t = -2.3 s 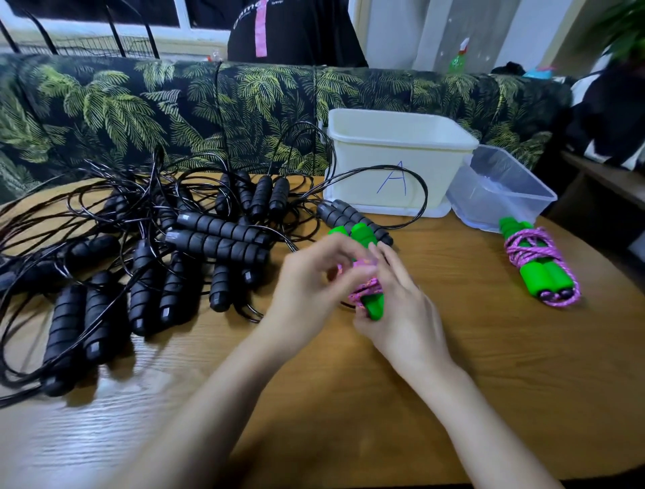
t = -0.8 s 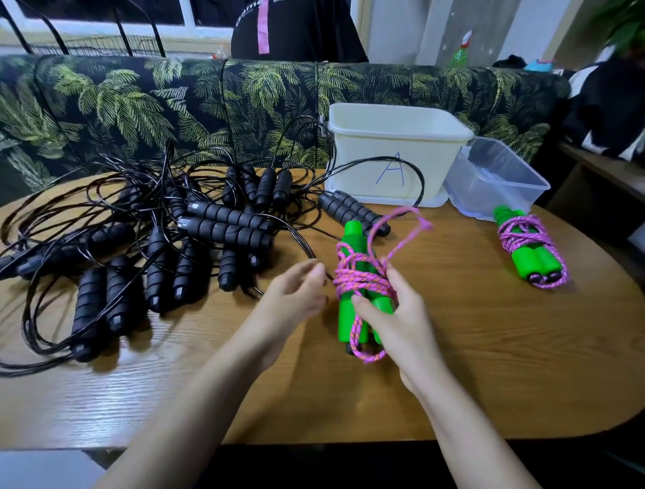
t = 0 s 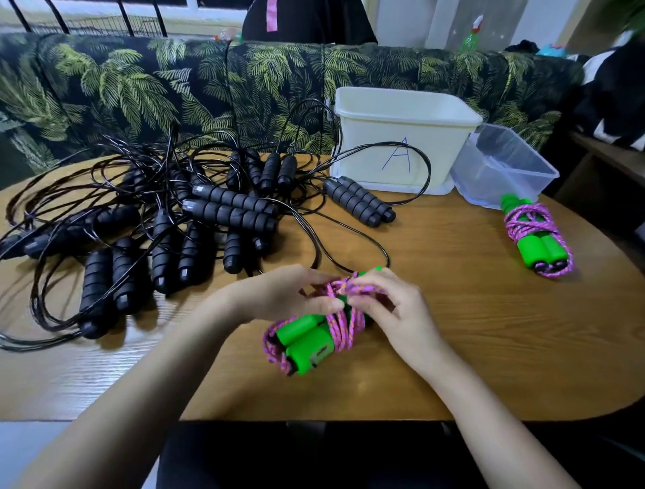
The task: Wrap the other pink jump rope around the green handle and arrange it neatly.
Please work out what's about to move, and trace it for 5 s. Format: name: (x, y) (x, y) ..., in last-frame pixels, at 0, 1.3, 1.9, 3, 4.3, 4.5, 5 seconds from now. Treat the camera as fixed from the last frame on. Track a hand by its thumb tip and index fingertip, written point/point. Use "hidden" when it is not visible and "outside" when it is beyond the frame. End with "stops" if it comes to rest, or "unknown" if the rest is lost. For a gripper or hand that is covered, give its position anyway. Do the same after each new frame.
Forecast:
pink jump rope with green handles: (324, 325) (355, 304) (354, 306) (351, 304) (407, 263) (444, 245) (505, 227)
left hand: (350, 304)/(345, 289) (330, 310)/(348, 300) (331, 318)/(357, 283) (355, 303)/(357, 301) (406, 302)/(401, 254) (444, 280)/(433, 234) (509, 254)/(495, 213)
right hand: (346, 293)/(336, 282) (391, 294)/(375, 271) (384, 292)/(379, 285) (373, 299)/(362, 278) (429, 275)/(427, 244) (484, 258)/(488, 229) (532, 241)/(538, 223)

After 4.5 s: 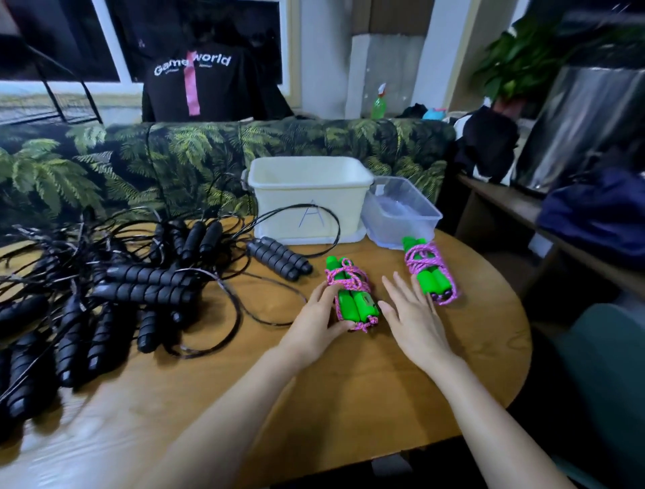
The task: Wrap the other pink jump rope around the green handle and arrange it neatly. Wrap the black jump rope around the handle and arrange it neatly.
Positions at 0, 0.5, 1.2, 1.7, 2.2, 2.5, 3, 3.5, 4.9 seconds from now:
pink jump rope with green handles: (351, 291) (402, 267) stops
black jump rope with foam handles: (279, 258) (279, 258) (276, 258) (278, 256) (253, 316) (228, 348) (213, 376) (222, 367) (248, 334)
left hand: (352, 325)/(340, 283) (407, 291)/(393, 256) (251, 280)/(245, 260) (230, 266)/(230, 254) (263, 288)/(259, 306) (216, 386)/(231, 321) (182, 424)/(193, 358) (184, 402)/(206, 367) (227, 362)/(232, 339)
right hand: (381, 300)/(383, 273) (422, 277)/(427, 260) (283, 272)/(286, 247) (272, 269)/(281, 236) (216, 322)/(233, 308) (266, 335)/(265, 325) (257, 381)/(259, 378) (285, 363)/(282, 334) (213, 427)/(230, 424)

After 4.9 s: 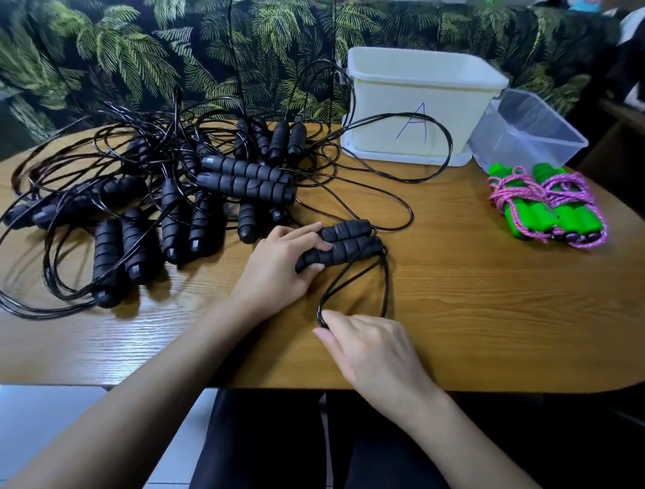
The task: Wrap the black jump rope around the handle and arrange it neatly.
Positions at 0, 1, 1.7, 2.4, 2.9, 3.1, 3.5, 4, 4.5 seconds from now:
black jump rope with foam handles: (336, 246) (332, 248) (321, 218) (295, 234) (315, 225) (323, 233) (323, 243) (289, 217) (336, 276)
left hand: (320, 268)/(328, 246) (328, 268)/(324, 219) (312, 239)/(306, 194) (292, 256)/(259, 232) (312, 248)/(286, 173) (323, 259)/(311, 206) (358, 263)/(319, 229) (303, 245)/(279, 190) (352, 309)/(333, 226)
right hand: (320, 325)/(331, 326) (401, 289)/(418, 296) (431, 247)/(434, 259) (341, 210)/(347, 226) (335, 272)/(330, 274) (338, 267)/(334, 266) (332, 280)/(331, 286) (389, 260)/(395, 257) (349, 189)/(354, 198)

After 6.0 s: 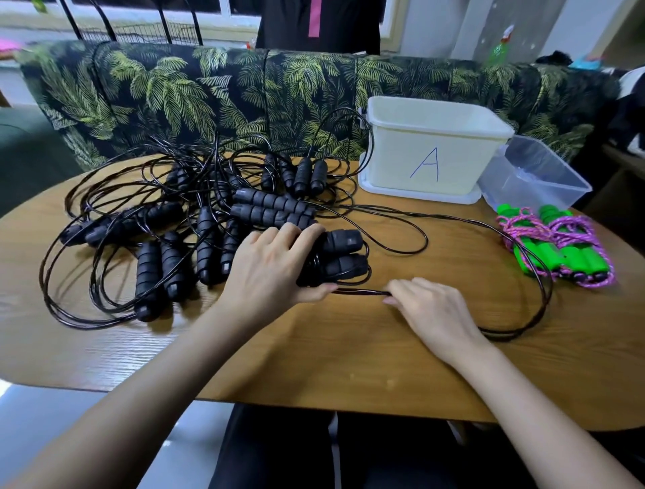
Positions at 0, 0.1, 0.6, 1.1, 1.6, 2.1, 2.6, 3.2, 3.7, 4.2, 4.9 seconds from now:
black jump rope with foam handles: (317, 257) (314, 259) (298, 244) (345, 287) (330, 252) (333, 252) (334, 268) (346, 226) (363, 244) (382, 222) (378, 221)
left hand: (337, 279)/(312, 227) (334, 278)/(308, 227) (314, 265)/(288, 215) (363, 317)/(340, 239) (354, 300)/(306, 243) (363, 296)/(309, 236) (354, 262)/(324, 261) (383, 293)/(338, 224) (358, 274)/(348, 222) (372, 241)/(366, 200) (367, 233)/(363, 203)
right hand: (385, 296)/(392, 299) (391, 293)/(399, 295) (398, 277)/(400, 275) (366, 207)/(371, 224) (355, 262)/(354, 283) (344, 286)/(339, 291) (341, 296)/(323, 234) (367, 239)/(371, 202) (380, 250)/(376, 211) (353, 261)/(381, 191) (363, 255)/(385, 195)

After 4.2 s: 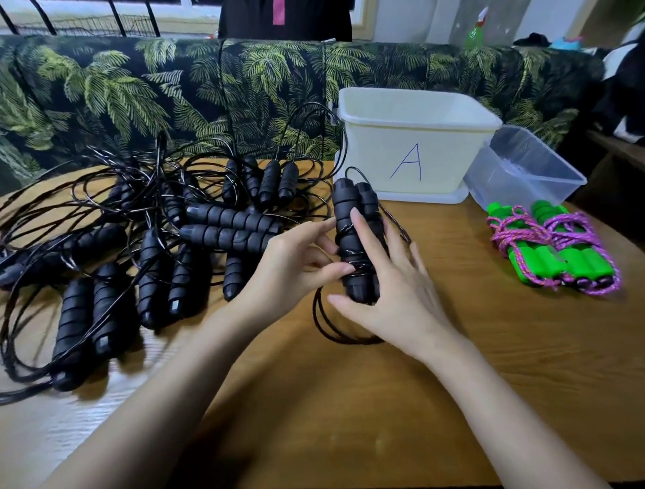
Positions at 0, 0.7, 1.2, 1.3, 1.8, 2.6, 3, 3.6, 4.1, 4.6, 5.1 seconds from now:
black jump rope with foam handles: (358, 242) (354, 241) (353, 242) (350, 242) (346, 243) (339, 252) (340, 237) (344, 235) (362, 217) (363, 239) (353, 247)
left hand: (348, 266)/(339, 215) (342, 256)/(335, 218) (340, 257)/(335, 219) (339, 257)/(325, 212) (338, 256)/(324, 215) (325, 248)/(314, 222) (330, 230)/(316, 197) (341, 251)/(325, 192) (333, 219)/(329, 160) (336, 246)/(327, 203) (335, 251)/(329, 204)
right hand: (326, 291)/(354, 206) (338, 283)/(359, 209) (339, 278)/(365, 214) (339, 279)/(364, 214) (333, 275)/(358, 213) (348, 272)/(348, 224) (358, 255)/(344, 208) (317, 281)/(356, 200) (345, 257)/(379, 177) (342, 265)/(365, 217) (348, 263)/(354, 226)

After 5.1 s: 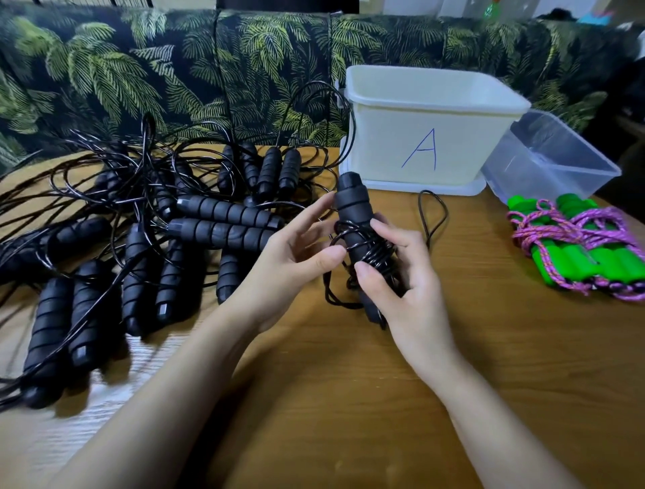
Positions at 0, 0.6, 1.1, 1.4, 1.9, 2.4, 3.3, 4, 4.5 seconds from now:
black jump rope with foam handles: (364, 247) (357, 247) (354, 246) (357, 247) (349, 248) (360, 251) (349, 252) (346, 254) (353, 256)
left hand: (344, 252)/(336, 196) (350, 258)/(327, 190) (347, 247)/(329, 194) (340, 248)/(329, 191) (341, 244)/(318, 189) (353, 263)/(337, 198) (348, 259)/(323, 195) (335, 245)/(317, 204) (340, 250)/(326, 201)
right hand: (359, 267)/(366, 223) (371, 254)/(369, 215) (327, 289)/(377, 205) (337, 280)/(369, 207) (353, 264)/(367, 210) (331, 295)/(372, 202) (330, 284)/(365, 210) (355, 269)/(361, 211) (377, 258)/(380, 207)

